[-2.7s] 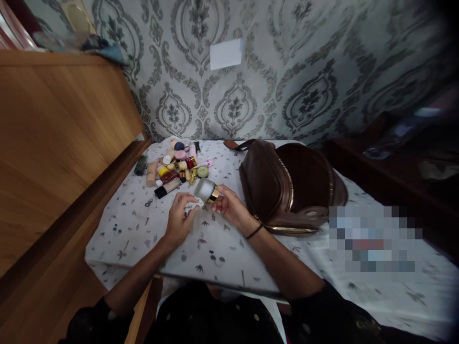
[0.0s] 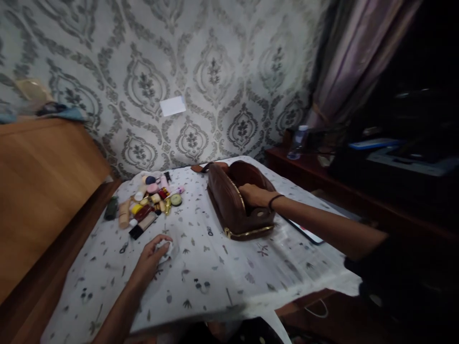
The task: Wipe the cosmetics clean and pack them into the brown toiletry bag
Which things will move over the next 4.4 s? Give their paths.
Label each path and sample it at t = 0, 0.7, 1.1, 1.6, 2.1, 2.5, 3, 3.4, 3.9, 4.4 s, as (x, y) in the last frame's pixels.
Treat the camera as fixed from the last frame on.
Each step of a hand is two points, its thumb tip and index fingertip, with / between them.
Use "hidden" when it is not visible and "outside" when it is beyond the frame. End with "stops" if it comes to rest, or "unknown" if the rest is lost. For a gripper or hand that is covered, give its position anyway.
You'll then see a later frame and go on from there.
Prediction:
white wipe: (165, 249) (159, 240) (137, 217) (138, 224) (140, 233) (170, 246) (172, 249) (166, 236) (171, 240) (179, 241)
small jar with yellow lid: (136, 208) (136, 208) (136, 208) (132, 207) (153, 218) (182, 243) (181, 238) (182, 238) (184, 237) (188, 234)
left hand: (173, 243)/(171, 243) (166, 233)/(166, 235) (142, 215)/(143, 213) (139, 208)/(133, 205) (150, 214)/(147, 216) (176, 234)/(175, 235) (171, 257)/(174, 242) (166, 241)/(164, 224) (171, 242)/(173, 247) (182, 249)/(184, 231)
right hand: (240, 203)/(237, 201) (205, 212)/(200, 214) (179, 239)/(179, 246) (179, 240)/(180, 248) (178, 242)/(174, 235) (176, 254)/(174, 241) (180, 246)/(175, 232) (180, 246)/(178, 235) (182, 244)/(180, 232) (186, 243)/(182, 229)

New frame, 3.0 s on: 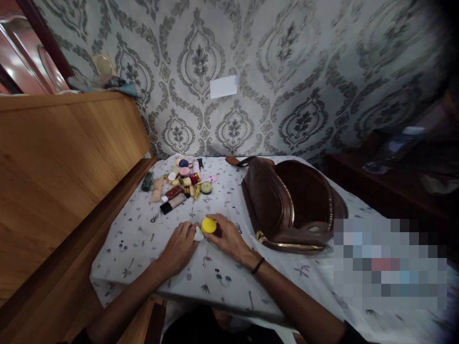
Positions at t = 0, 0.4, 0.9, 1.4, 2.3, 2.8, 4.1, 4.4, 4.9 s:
white wipe: (198, 233) (196, 219) (199, 225) (207, 228) (205, 227) (203, 228) (210, 230) (208, 234) (197, 224)
left hand: (196, 240)/(200, 227) (194, 224)/(195, 208) (199, 227)/(200, 231) (210, 237)/(214, 220) (204, 229)/(208, 229) (201, 227)/(205, 229) (212, 242)/(216, 247) (206, 234)/(212, 237) (198, 222)/(196, 222)
right hand: (206, 233)/(204, 218) (207, 233)/(206, 222) (210, 232)/(208, 220) (213, 233)/(211, 217) (213, 232)/(211, 217) (213, 229)/(214, 218) (213, 224)/(214, 218) (220, 216)/(214, 219) (213, 226)/(210, 219)

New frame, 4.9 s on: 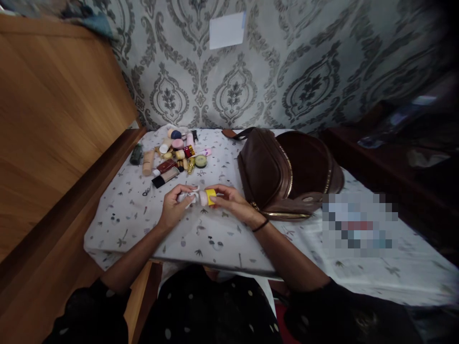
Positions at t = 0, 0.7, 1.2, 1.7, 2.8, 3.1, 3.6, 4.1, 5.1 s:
white wipe: (192, 197) (193, 202) (197, 203) (200, 206) (193, 197) (208, 206) (208, 198) (195, 195) (201, 195)
small jar with yellow lid: (208, 197) (207, 193) (210, 195) (209, 201) (199, 208) (201, 209) (202, 194) (203, 200) (226, 191)
left hand: (194, 194)/(191, 194) (198, 196)/(196, 195) (199, 199)/(197, 195) (202, 207)/(208, 202) (196, 194)/(197, 193) (204, 203)/(212, 206) (207, 218)/(213, 220) (190, 197)/(195, 200) (227, 190)/(232, 180)
right hand: (210, 198)/(205, 192) (205, 202)/(206, 186) (205, 205)/(208, 191) (202, 211)/(205, 181) (201, 215)/(198, 204) (200, 215)/(204, 210) (207, 207)/(203, 198) (205, 214)/(201, 200) (236, 202)/(235, 178)

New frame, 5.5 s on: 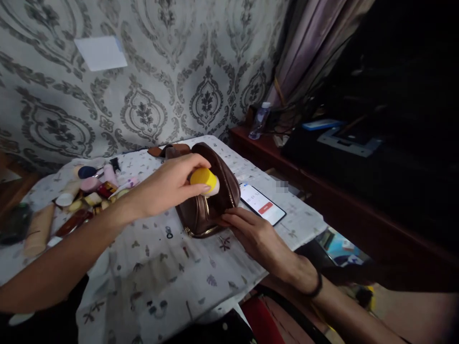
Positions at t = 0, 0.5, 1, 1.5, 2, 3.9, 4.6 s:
small jar with yellow lid: (204, 182) (223, 200) (220, 202) stops
left hand: (210, 183)/(212, 170) (221, 204)/(221, 198) (219, 205)/(223, 204) (215, 175)/(211, 180) (157, 205)/(160, 210) (57, 225)/(66, 223) (125, 200)/(129, 190)
right hand: (234, 221)/(218, 221) (234, 225)/(223, 218) (233, 226)/(223, 219) (235, 225)/(223, 218) (220, 193)/(205, 192) (205, 180)/(201, 181) (126, 240)/(120, 239)

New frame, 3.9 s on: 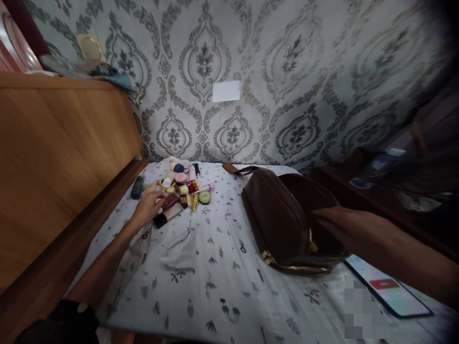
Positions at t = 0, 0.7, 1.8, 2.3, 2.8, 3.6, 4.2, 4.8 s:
white wipe: (179, 250) (179, 250) (185, 253) (207, 238) (202, 230) hidden hidden (206, 233)
pale green jar with dark green lid: (204, 197) hidden (200, 236) (212, 238) (210, 239) (195, 235) (190, 233) (197, 238)
left hand: (164, 199)/(167, 199) (207, 199)/(211, 193) (184, 255)/(187, 244) (203, 236)/(210, 226) (201, 221)/(205, 211) (175, 186)/(181, 181) (184, 187)/(179, 178) (209, 234)/(212, 226)
right hand: (317, 215)/(307, 214) (209, 234)/(203, 231) (207, 249)/(202, 228) (210, 248)/(204, 238) (209, 246)/(205, 237) (209, 248)/(202, 234) (208, 247)/(205, 236) (206, 247)/(206, 240)

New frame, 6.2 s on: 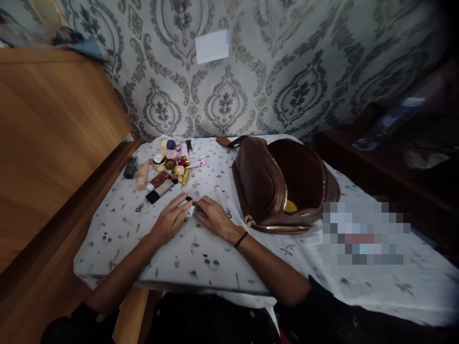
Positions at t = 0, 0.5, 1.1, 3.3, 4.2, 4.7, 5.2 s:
white wipe: (190, 210) (182, 203) (181, 206) (178, 213) (177, 215) (173, 213) (179, 204)
left hand: (186, 212)/(193, 201) (178, 203)/(182, 197) (177, 208)/(181, 206) (185, 212)/(187, 207) (189, 210)/(183, 217) (183, 205)/(177, 217) (182, 207)/(183, 190)
right hand: (196, 215)/(193, 208) (188, 213)/(184, 196) (188, 213)/(190, 198) (183, 220)/(185, 201) (187, 211)/(190, 196) stops

